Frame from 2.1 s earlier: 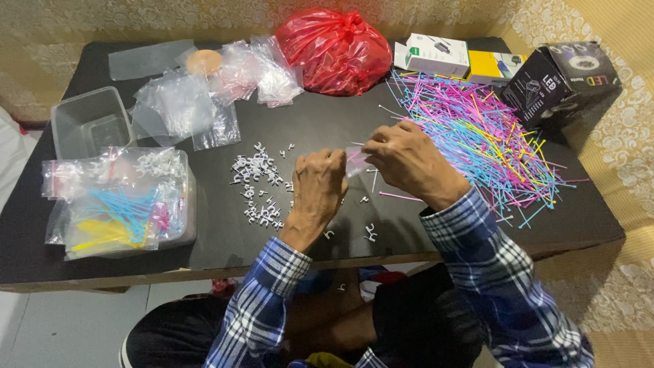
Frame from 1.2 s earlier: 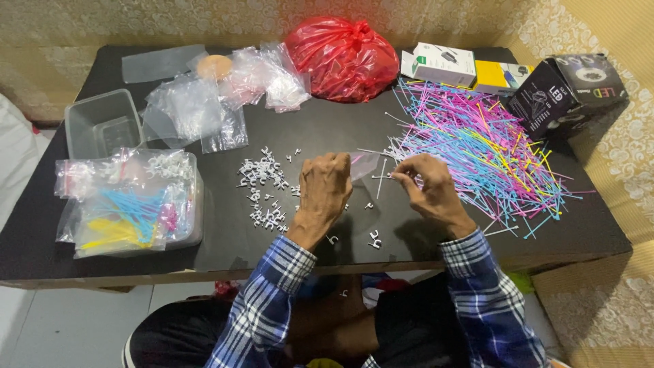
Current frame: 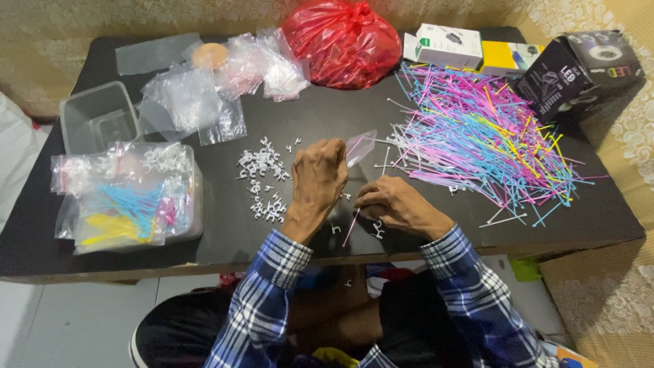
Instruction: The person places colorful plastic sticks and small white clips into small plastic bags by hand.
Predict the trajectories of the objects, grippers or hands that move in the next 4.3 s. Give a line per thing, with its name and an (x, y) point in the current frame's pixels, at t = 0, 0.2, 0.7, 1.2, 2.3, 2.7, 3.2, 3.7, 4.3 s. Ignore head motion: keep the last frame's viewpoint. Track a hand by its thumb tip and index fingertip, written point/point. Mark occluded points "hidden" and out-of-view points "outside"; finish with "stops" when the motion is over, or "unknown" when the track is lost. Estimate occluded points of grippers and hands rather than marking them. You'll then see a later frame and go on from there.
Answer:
small clear plastic bag with pink sticks: (359, 147) (357, 150) (359, 152) (356, 152) (359, 155) (365, 153) (370, 157) (368, 157) (377, 152)
light pink plastic stick: (350, 227) (348, 236) (355, 218) (353, 220) (359, 157) (387, 141) (397, 136) (372, 151) hidden
left hand: (337, 155)/(340, 162) (338, 155)/(339, 162) (338, 160)/(339, 164) (337, 160)/(338, 166) (342, 159)/(343, 165) (343, 156)/(342, 165) (355, 153)/(356, 157) (357, 155)/(359, 155) (361, 157)/(364, 158)
right hand: (365, 212)/(356, 209) (351, 250)/(351, 234) (345, 259)/(344, 250) (352, 248)/(345, 247) (381, 180)/(367, 168) (383, 169)/(381, 157) (379, 148)/(380, 142) (381, 159)/(378, 153) (430, 156)/(423, 149)

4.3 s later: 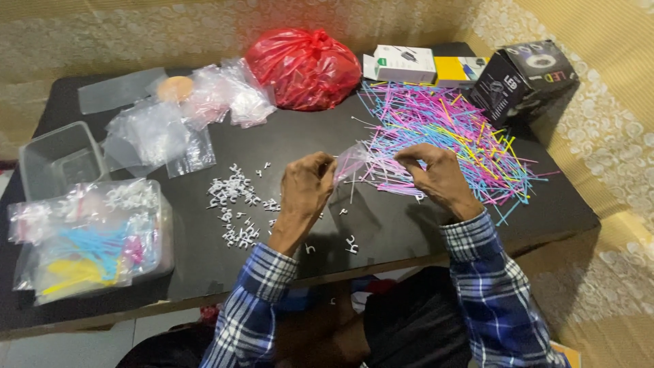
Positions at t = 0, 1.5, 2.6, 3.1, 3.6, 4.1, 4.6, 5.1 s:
pink plastic stick: hidden hidden hidden hidden (406, 168) (408, 170) (358, 161) (340, 161)
right hand: (400, 162)/(393, 156) (407, 180)/(406, 175) (402, 178)/(400, 173) (402, 184)/(408, 183) (410, 166)/(403, 163) (405, 165)/(402, 162) (368, 164)/(365, 161) (346, 156)/(333, 143)

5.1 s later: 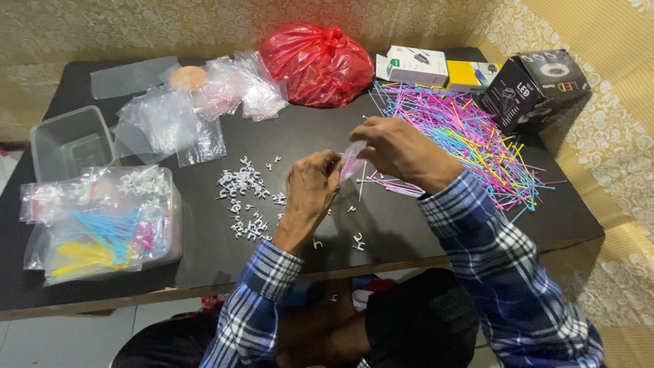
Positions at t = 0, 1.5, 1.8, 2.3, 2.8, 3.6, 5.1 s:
right hand: (360, 152)/(348, 139) (407, 185)/(409, 174) (407, 181)/(406, 170) (416, 171)/(413, 163) (411, 168)/(409, 166) (405, 178)/(406, 173) (411, 177)/(412, 174)

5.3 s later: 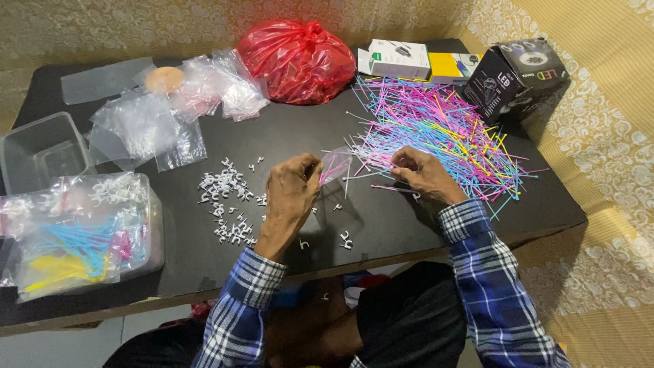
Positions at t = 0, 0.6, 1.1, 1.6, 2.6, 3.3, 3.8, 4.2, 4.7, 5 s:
pink plastic stick: hidden (388, 164) (381, 172) (357, 159) hidden hidden hidden hidden hidden hidden
right hand: (396, 172)/(391, 164) (394, 170)/(388, 164) (391, 175)/(389, 170) (368, 159)/(366, 156) (397, 191)/(398, 184) (394, 177)/(399, 174) (392, 174)/(390, 169) (379, 167)/(374, 162) (380, 163)/(375, 158) (396, 170)/(393, 164)

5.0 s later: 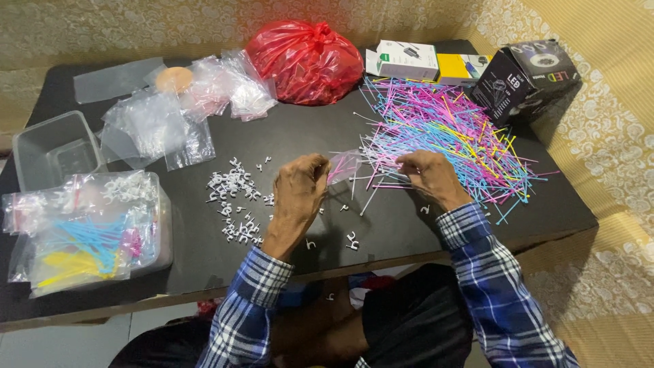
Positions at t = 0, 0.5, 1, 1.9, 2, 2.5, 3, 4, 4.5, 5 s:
small clear plastic bag with pink sticks: (343, 167) (344, 167) (342, 166) (345, 167) (346, 167) (355, 170) (357, 166) (353, 174) (366, 172) (358, 166)
small bunch of pink plastic sticks: hidden hidden (401, 173) (390, 160) (386, 161) (359, 164) hidden hidden hidden hidden
left hand: (327, 169)/(328, 171) (328, 166)/(330, 169) (328, 168)/(329, 170) (329, 168)/(331, 172) (330, 169)/(331, 173) (340, 170)/(342, 172) (342, 166)/(343, 168) (345, 167)/(348, 169) (352, 172)/(354, 175) (343, 167)/(345, 169)
right hand: (400, 172)/(397, 166) (372, 171)/(380, 171) (395, 174)/(393, 169) (407, 160)/(400, 150) (407, 156)/(402, 150) (372, 150)/(365, 156) (410, 175)/(403, 171) (357, 162)/(357, 162) (379, 171)/(377, 160) (371, 171)/(371, 169)

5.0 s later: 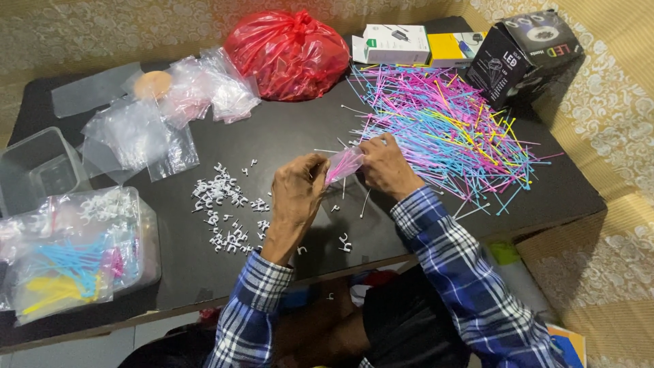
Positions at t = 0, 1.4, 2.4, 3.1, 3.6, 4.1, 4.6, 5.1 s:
right hand: (361, 164)/(362, 162) (413, 152)/(414, 146) (415, 141)/(411, 137) (416, 161)/(416, 164) (419, 165)/(415, 157) (420, 153)/(413, 149) (402, 165)/(399, 161) (415, 165)/(412, 162)

